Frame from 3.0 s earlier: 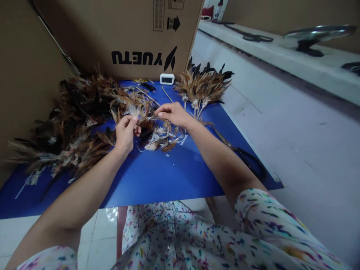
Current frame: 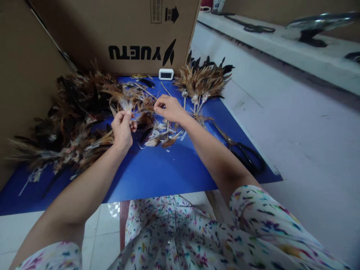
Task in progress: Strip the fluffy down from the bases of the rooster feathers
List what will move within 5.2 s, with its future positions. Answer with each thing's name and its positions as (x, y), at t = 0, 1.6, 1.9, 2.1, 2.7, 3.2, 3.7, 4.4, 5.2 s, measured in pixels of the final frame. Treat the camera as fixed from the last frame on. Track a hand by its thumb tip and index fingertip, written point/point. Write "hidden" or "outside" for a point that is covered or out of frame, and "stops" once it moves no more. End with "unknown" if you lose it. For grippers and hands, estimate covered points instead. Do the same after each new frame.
small bunch of brown feathers with white down: (125, 102) (134, 105) (134, 105) (133, 105) (153, 112) (159, 115) (175, 136) (168, 128) (163, 124)
single brown feather: (148, 113) (126, 116) (88, 126) hidden hidden hidden hidden hidden hidden
left hand: (131, 110)/(129, 116) (146, 116)/(143, 123) unknown
right hand: (156, 109)/(155, 111) (131, 114)/(130, 110) (97, 128)/(95, 124) (127, 87)/(125, 87) (120, 125)/(125, 124) (129, 109)/(136, 109) (109, 109)/(109, 107) (125, 110)/(126, 112) (137, 101)/(130, 101)

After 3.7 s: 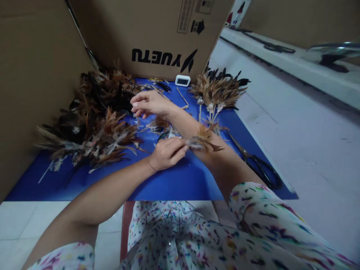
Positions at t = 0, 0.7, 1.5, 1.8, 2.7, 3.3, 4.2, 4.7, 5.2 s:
small bunch of brown feathers with white down: (200, 142) (193, 134) (187, 128) (188, 128) (188, 128) (187, 127) (168, 110) (135, 98) (139, 101)
tied bundle of brown and black feathers: hidden hidden hidden hidden (146, 98) (137, 109) (145, 108) (150, 107) (150, 108)
left hand: (187, 147)/(189, 149) (183, 141)/(183, 144) (180, 136)/(179, 141) (180, 136)/(178, 142) (180, 137)/(179, 141) (179, 135)/(178, 140) (166, 121)/(165, 127) (143, 108)/(140, 111) (144, 111)/(143, 114)
right hand: (132, 108)/(133, 106) (142, 110)/(142, 112) (156, 103)/(149, 102) (147, 106)/(139, 107) (143, 87)/(147, 91) (155, 113)/(154, 115) unknown

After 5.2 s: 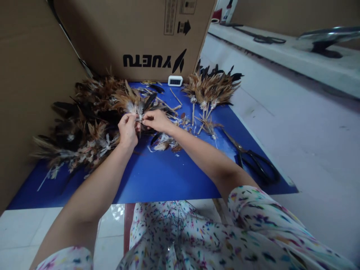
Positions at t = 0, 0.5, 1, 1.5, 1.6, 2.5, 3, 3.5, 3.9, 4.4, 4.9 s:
small bunch of brown feathers with white down: (130, 105) (137, 107) (134, 109) (131, 109) (132, 109) (138, 109) (135, 109) (136, 109) (139, 109) stops
tied bundle of brown and black feathers: (141, 112) (146, 117) (146, 118) (143, 116) (143, 116) (148, 120) (146, 120) (146, 120) (149, 120) (150, 119) (152, 118)
left hand: (136, 114)/(135, 117) (140, 117)/(140, 119) (140, 118)/(139, 119) (136, 116)/(135, 118) (137, 115)/(135, 118) (142, 117)/(141, 120) (139, 116)/(138, 119) (140, 115)/(139, 119) (142, 118)/(142, 120) (144, 119)/(144, 121) (146, 118)/(144, 121)
right hand: (143, 123)/(143, 124) (142, 116)/(147, 118) (146, 114)/(152, 116) (145, 112)/(149, 117) (142, 115)/(147, 118) (147, 114)/(151, 115) (147, 126)/(150, 122) (143, 123)/(149, 123) (146, 119)/(152, 119) (150, 112)/(155, 113) (154, 108)/(159, 108)

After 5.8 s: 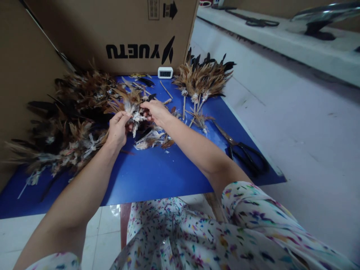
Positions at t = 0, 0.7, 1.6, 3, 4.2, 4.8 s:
single brown feather with gray down: hidden hidden hidden hidden (140, 123) (138, 114)
right hand: (140, 105)/(145, 106) (135, 109)/(139, 110) (139, 110)/(143, 112) (145, 107)/(145, 106) (147, 118)/(147, 119) (143, 119)/(147, 120)

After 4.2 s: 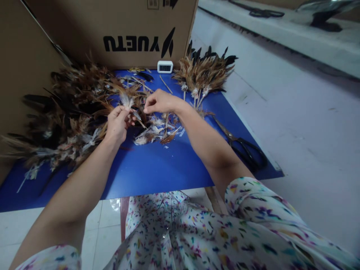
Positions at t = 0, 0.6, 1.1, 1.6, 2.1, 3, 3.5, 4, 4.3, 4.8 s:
small bunch of brown feathers with white down: (126, 99) (121, 99) (125, 99) (126, 99) (130, 99) (133, 98) (133, 100) (118, 95) stops
single brown feather with gray down: (139, 118) (137, 109) (137, 111) (136, 103) (141, 86) (142, 87) (143, 87) hidden hidden hidden
left hand: (131, 107)/(127, 113) (127, 106)/(124, 111) (130, 107)/(127, 112) (132, 107)/(128, 112) (137, 109)/(133, 113) (141, 112)/(136, 117) (141, 112)/(135, 117) (126, 101)/(122, 109) stops
right hand: (146, 113)/(146, 113) (142, 113)/(146, 115) (144, 124)/(143, 120) (135, 103)/(141, 106) (131, 98)/(138, 97) (140, 105)/(141, 105) (139, 106)/(142, 106) (143, 121)/(145, 121) (146, 112)/(146, 114) (142, 125)/(142, 125)

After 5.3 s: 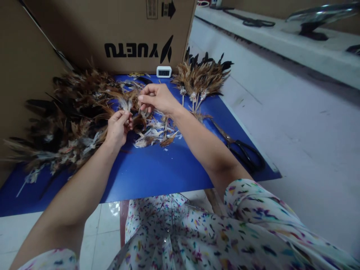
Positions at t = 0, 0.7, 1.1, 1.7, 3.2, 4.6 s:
left hand: (131, 112)/(129, 115) (137, 113)/(135, 118) (138, 114)/(135, 119) (138, 113)/(135, 119) (125, 106)/(124, 114) (138, 112)/(133, 117)
right hand: (133, 99)/(141, 99) (137, 104)/(136, 102) (139, 104)/(134, 103) (137, 104)/(133, 102) (144, 133)/(145, 134) (140, 105)/(145, 103)

